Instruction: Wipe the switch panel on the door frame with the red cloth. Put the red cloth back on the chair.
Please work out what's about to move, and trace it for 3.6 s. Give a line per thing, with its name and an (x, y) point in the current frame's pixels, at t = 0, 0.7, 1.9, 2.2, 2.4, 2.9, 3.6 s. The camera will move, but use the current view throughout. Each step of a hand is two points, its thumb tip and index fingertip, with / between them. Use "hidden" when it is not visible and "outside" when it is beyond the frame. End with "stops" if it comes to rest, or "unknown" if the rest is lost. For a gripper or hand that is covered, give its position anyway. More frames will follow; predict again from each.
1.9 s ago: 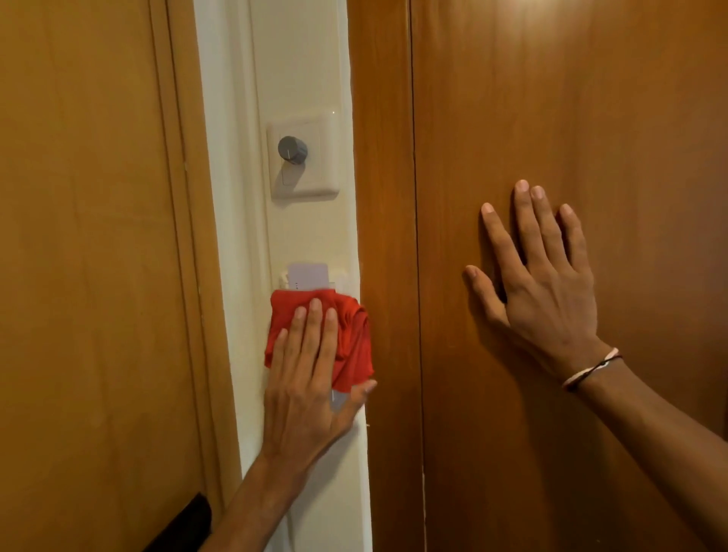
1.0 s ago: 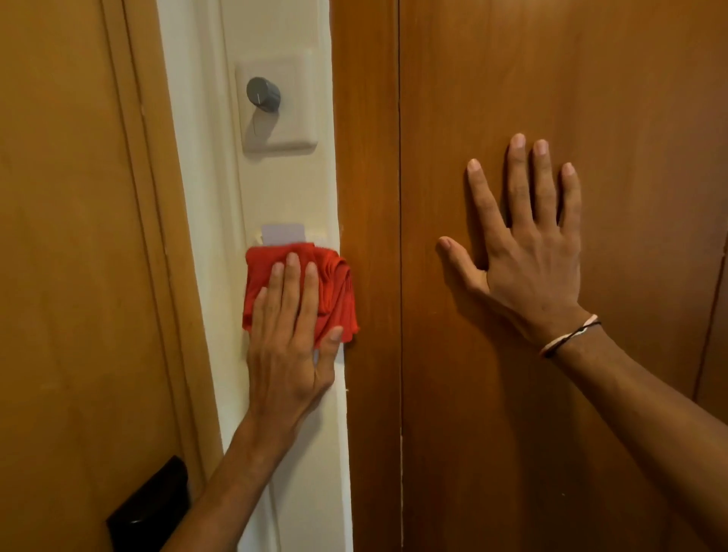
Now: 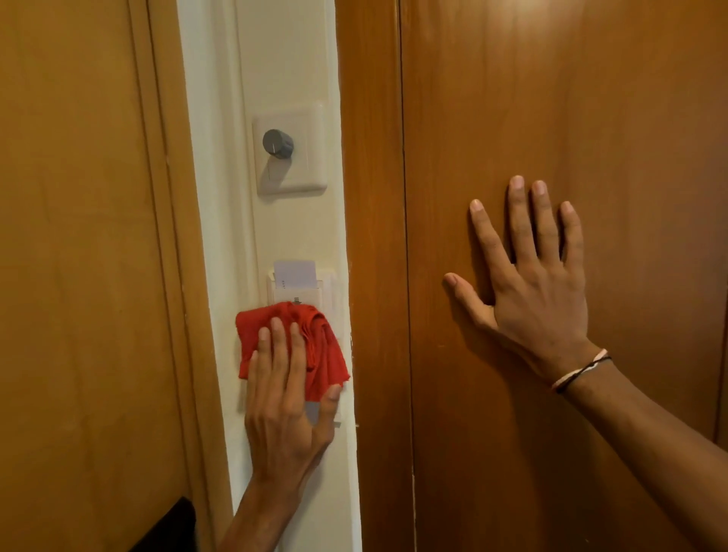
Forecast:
red cloth: (292, 347) (299, 363) (299, 364) (297, 369) (296, 369) (314, 401) outside
left hand: (334, 374)/(290, 328) (342, 395)/(305, 344) (306, 380)/(292, 343) (282, 354)/(256, 329) (279, 349)/(229, 320) (298, 383)/(275, 358) outside
right hand: (454, 271)/(489, 196) (454, 272)/(489, 198) (451, 271)/(487, 199) (390, 336)/(400, 294) (314, 366)/(341, 331) (338, 379)/(353, 367) outside

